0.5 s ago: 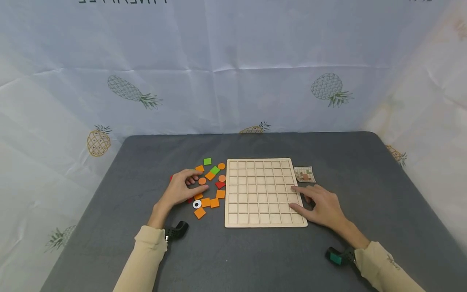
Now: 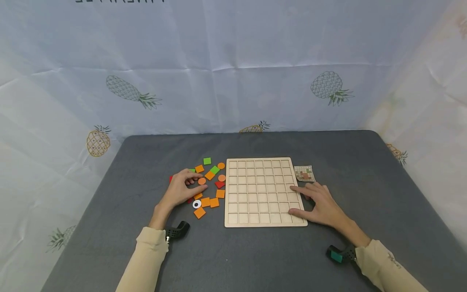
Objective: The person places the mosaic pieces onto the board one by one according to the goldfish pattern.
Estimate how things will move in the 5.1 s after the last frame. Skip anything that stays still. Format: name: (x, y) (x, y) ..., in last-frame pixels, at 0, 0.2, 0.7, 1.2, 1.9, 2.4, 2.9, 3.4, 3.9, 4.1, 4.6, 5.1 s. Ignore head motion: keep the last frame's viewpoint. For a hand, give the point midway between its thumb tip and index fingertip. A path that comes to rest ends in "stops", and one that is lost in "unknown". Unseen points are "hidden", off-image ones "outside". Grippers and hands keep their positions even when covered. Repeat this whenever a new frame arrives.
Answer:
salmon round mosaic piece: (202, 181) (202, 182) (201, 181) (202, 179) (219, 184) (228, 189) (230, 195) stops
left hand: (204, 184) (203, 184) (201, 185) (202, 183) (220, 188) (229, 193) (232, 199) (233, 201) (232, 200) (233, 200) (232, 197) (222, 177)

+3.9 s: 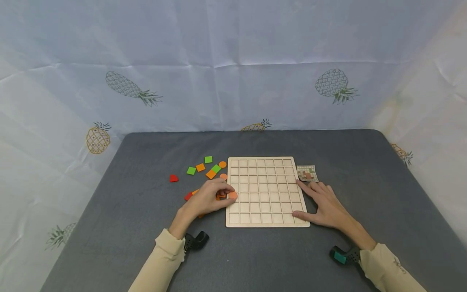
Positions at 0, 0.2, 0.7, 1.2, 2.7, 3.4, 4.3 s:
left hand: (234, 200) (235, 200) (234, 197) (224, 176) (222, 179) (221, 177) (231, 178)

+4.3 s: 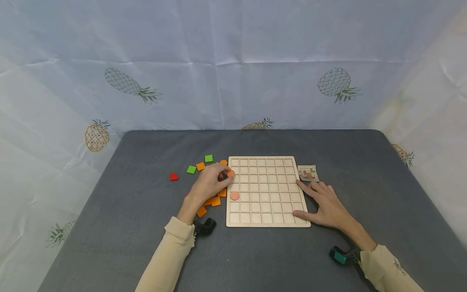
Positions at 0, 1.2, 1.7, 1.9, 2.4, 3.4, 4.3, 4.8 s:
orange round mosaic piece: (223, 163) (223, 163) (223, 163) (223, 163) (223, 163) (223, 163) (223, 163) (233, 168)
left hand: (231, 177) (234, 182) (235, 181) (235, 180) (236, 180) (224, 165) (224, 166) (235, 172)

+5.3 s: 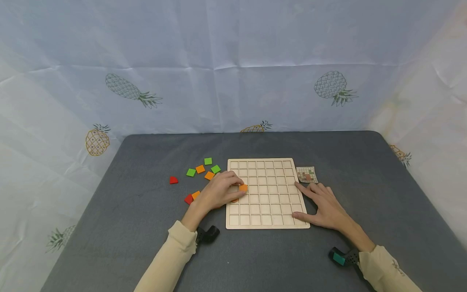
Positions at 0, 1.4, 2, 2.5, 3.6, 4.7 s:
orange round mosaic piece: (243, 188) (245, 204) (243, 207) stops
left hand: (245, 192) (246, 209) (245, 212) (245, 213) (246, 213) (217, 191)

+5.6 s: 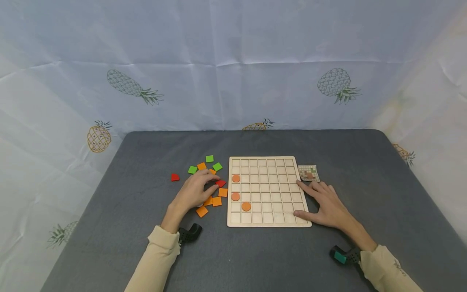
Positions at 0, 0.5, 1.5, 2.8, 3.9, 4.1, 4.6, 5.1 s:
red quarter-circle mosaic piece: (220, 183) (220, 183) (215, 183) (213, 183) (248, 183) (255, 191) (257, 201) (257, 205)
left hand: (219, 185) (220, 186) (215, 187) (217, 186) (250, 189) (258, 197) (261, 208) (261, 210)

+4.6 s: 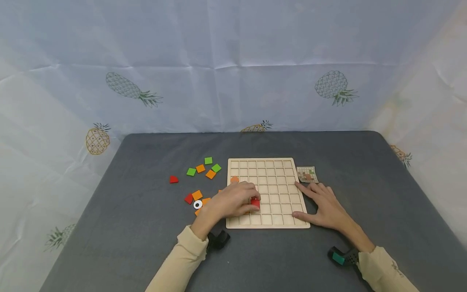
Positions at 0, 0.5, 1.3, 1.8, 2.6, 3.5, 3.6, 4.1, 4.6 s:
left hand: (259, 209) (259, 212) (259, 212) (260, 213) (259, 213) (259, 211) (259, 209) (236, 199) (201, 204)

